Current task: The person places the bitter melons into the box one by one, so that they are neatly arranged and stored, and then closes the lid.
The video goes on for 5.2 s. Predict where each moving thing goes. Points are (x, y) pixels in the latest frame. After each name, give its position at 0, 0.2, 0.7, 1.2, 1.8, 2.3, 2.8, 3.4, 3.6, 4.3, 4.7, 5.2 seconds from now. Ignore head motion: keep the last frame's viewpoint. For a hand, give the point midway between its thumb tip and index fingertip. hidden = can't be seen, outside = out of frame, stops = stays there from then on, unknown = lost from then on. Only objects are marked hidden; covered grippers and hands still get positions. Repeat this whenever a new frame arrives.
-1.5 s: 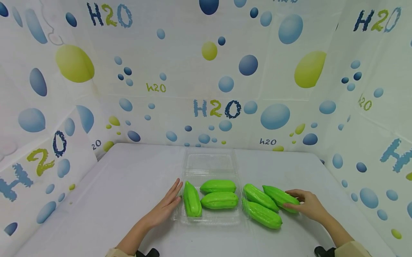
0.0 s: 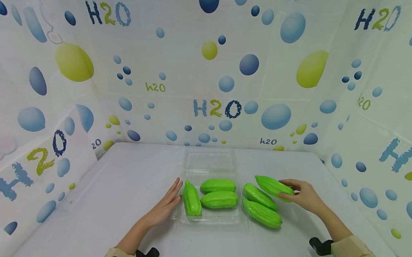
green bitter melon: (275, 188) (272, 188) (265, 187) (259, 187) (250, 189) (242, 189) (233, 189) (227, 192) (225, 194) (220, 203) (219, 206) (219, 207)
right hand: (273, 188) (271, 187) (265, 187) (258, 188) (249, 189) (242, 189) (233, 190) (225, 193) (224, 194) (218, 203) stops

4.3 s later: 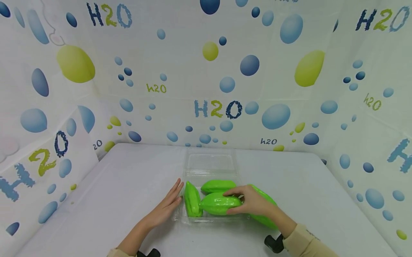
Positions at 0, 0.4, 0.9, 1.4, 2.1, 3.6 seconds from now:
right hand: (219, 204) (218, 207) (218, 207) (219, 207) (222, 204) (237, 190)

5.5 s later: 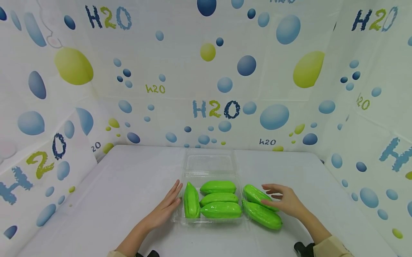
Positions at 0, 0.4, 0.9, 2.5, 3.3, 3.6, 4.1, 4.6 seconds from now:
green bitter melon: (259, 197) (259, 197) (259, 196) (264, 187) (258, 183) (254, 181) (246, 180) (234, 180)
right hand: (256, 194) (256, 196) (256, 198) (263, 188) (257, 184) (253, 182) (245, 180) (233, 180)

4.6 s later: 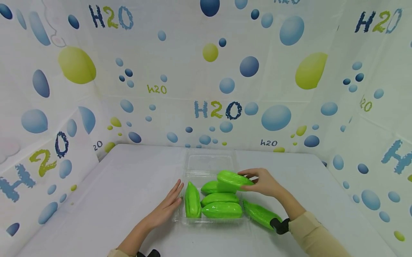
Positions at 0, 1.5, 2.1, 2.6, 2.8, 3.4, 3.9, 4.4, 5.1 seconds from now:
green bitter melon: (235, 181) (220, 186) stops
right hand: (234, 181) (220, 186) (221, 182) (228, 178) (231, 178) (241, 179) (250, 182) (255, 184) (260, 191)

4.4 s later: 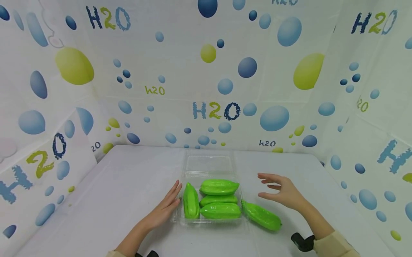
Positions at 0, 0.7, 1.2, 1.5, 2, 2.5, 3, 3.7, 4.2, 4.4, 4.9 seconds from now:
green bitter melon: (262, 216) (262, 216) (262, 216) (262, 216) (262, 216) (262, 216) (259, 218) (260, 216) (263, 211) (264, 208) (265, 201)
right hand: (253, 184) (258, 191) (257, 199) (256, 203) (257, 207) (256, 212) (256, 214) (257, 215) (261, 210) (262, 208) (263, 200)

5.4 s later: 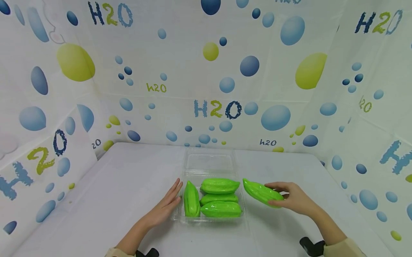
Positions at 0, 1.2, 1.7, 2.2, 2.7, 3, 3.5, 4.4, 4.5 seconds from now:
green bitter melon: (263, 193) (237, 190) (225, 192) (221, 195) stops
right hand: (261, 194) (235, 191) (224, 193) (220, 195) (219, 196) (219, 196) (219, 196) (228, 179) (230, 177)

